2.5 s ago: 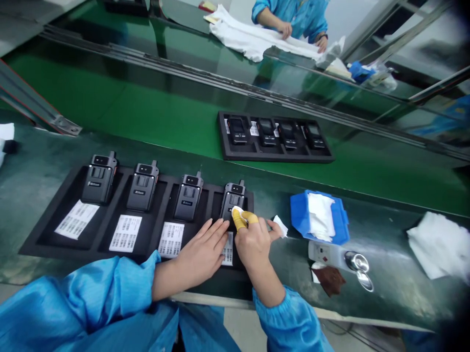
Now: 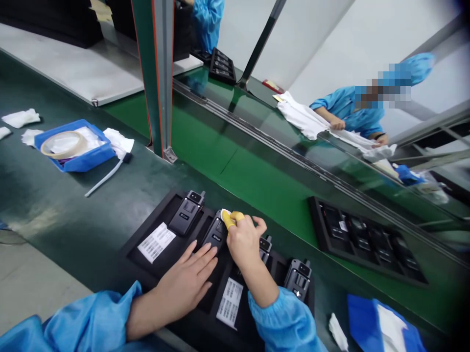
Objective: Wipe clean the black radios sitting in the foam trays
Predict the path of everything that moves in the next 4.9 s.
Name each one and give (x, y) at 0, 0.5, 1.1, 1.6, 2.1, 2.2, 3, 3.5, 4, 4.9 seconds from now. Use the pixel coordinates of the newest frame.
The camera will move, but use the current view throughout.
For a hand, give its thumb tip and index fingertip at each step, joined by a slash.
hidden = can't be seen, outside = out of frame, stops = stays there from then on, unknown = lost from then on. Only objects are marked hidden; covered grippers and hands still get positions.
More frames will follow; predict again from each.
small white wipe: (225, 214) (224, 216) (231, 217) (224, 216) (229, 215) (223, 213) (232, 215) (218, 238) (214, 236) (231, 222)
left hand: (211, 281)/(219, 262) (212, 278)/(220, 263) (212, 278)/(220, 263) (213, 276)/(220, 262) (213, 278)/(220, 262) (213, 277)/(220, 262) (213, 278)/(220, 262) (210, 280)/(217, 265) (210, 277)/(216, 264) (196, 270)/(204, 259)
right hand: (236, 227)/(227, 229) (235, 227)/(226, 229) (241, 229)/(233, 232) (235, 229)/(227, 231) (239, 226)/(231, 225) (233, 224)/(225, 225) (241, 227)/(233, 231) (229, 250)/(219, 252) (223, 250)/(216, 256) (242, 240)/(232, 237)

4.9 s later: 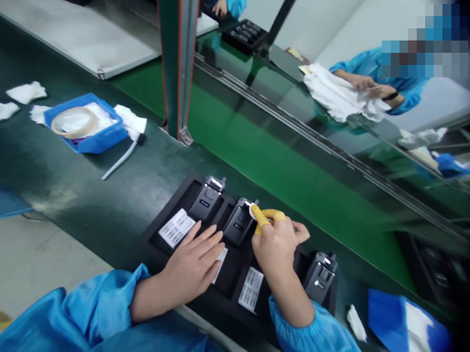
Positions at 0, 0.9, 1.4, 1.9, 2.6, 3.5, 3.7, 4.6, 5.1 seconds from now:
small white wipe: (253, 209) (209, 182) (213, 178) (208, 180) (195, 199) (212, 182) (208, 178) (219, 184) (361, 299)
left hand: (219, 257)/(226, 246) (200, 239)/(205, 227) stops
right hand: (266, 229)/(254, 224) (227, 195)/(218, 200) (226, 192)/(221, 199) (222, 195)/(215, 198) (211, 210)/(203, 209) (230, 197)/(223, 200) (222, 191)/(216, 200) (232, 198)/(225, 205) (347, 320)/(334, 303)

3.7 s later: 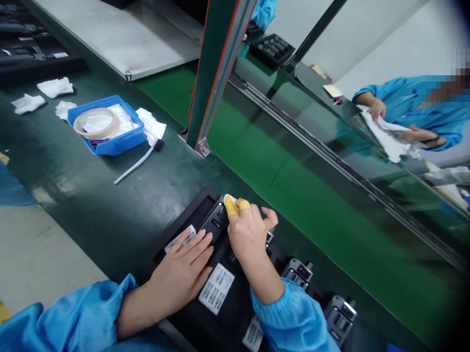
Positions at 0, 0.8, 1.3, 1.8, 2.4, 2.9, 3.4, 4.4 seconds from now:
small white wipe: (228, 199) (238, 206) (369, 349) outside stops
right hand: (239, 213)/(231, 220) (249, 221)/(239, 227) outside outside outside outside outside outside

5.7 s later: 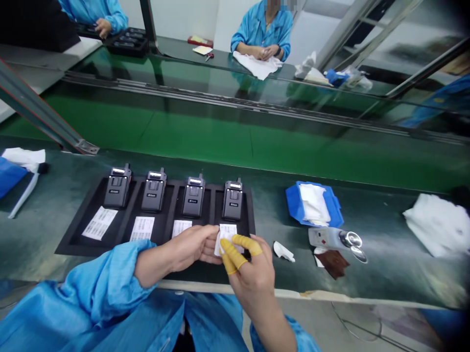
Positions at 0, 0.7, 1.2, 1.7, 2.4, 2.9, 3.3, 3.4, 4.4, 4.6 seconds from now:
small white wipe: (225, 242) (341, 232) (342, 229) (233, 185) (251, 200) (251, 208) (225, 196) (220, 192) (166, 182) (164, 183)
left hand: (226, 227)/(228, 245) (237, 233)/(237, 237) (231, 241)/(240, 231) (236, 247)/(237, 225) (237, 245)/(238, 225) (234, 251)/(235, 226) (190, 242)/(193, 227) (191, 242)/(193, 227) (155, 236)/(159, 220) (155, 235)/(157, 221)
right hand: (229, 251)/(222, 244) (336, 242)/(329, 234) (346, 239)/(340, 241) (244, 192)/(238, 198) (258, 210)/(252, 217) (261, 218)/(255, 223) (236, 208)/(231, 212) (231, 204)/(226, 207) (177, 188)/(172, 193) (173, 188)/(170, 196)

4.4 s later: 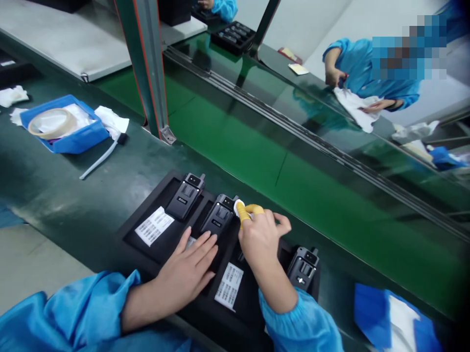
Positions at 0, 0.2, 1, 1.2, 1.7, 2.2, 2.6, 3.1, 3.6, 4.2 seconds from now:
small white wipe: (239, 206) (235, 205) (237, 210) (246, 217) (231, 201) (239, 206) (234, 195) (201, 184) (191, 208) (199, 290)
left hand: (215, 272)/(221, 251) (212, 268)/(217, 248) (212, 268)/(218, 248) (212, 271)/(217, 250) (212, 269)/(217, 248) (212, 267)/(218, 248) (196, 260)/(205, 244) (176, 241)/(181, 225) (172, 242)/(174, 238) (178, 229)/(175, 211)
right hand: (252, 222)/(241, 222) (246, 219)/(236, 223) (247, 228)/(238, 231) (252, 229)/(245, 232) (242, 215)/(233, 217) (246, 221)/(238, 228) (241, 210)/(235, 212) (209, 194)/(204, 201) (200, 219)/(194, 225) (215, 312)/(200, 305)

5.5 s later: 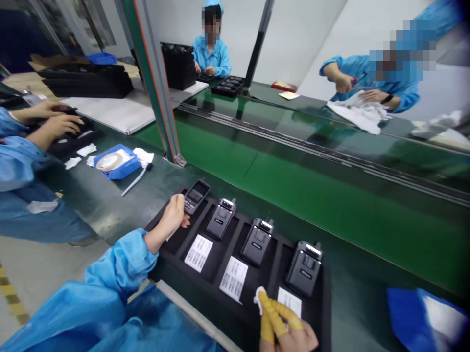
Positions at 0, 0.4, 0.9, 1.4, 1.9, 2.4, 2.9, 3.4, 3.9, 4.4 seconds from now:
black radio: (220, 219) (220, 219) (225, 211) (230, 202) (222, 208) stops
black radio: (257, 242) (257, 242) (257, 242) (257, 242) (257, 242) (257, 242) (267, 234) (263, 231) (268, 233) (276, 229)
black radio: (304, 268) (304, 268) (305, 259) (307, 248) (308, 256) stops
small white wipe: (260, 297) (334, 324) (340, 331) stops
left hand: (185, 196)/(184, 197) (189, 204)/(179, 187) (227, 231)/(218, 201) (222, 206)/(227, 210) (208, 213)/(222, 220) (206, 229)/(207, 228) (207, 231)/(212, 210) (212, 226)/(217, 201) (215, 224)/(218, 200) (258, 264)/(261, 253)
right hand: (267, 312)/(263, 300) (350, 343)/(347, 342) (285, 274)/(319, 276) (324, 269)/(308, 262) (314, 278)/(317, 276) (251, 261)/(271, 254) (267, 247)/(273, 240) (267, 250)/(255, 248) (255, 254)/(271, 245) outside

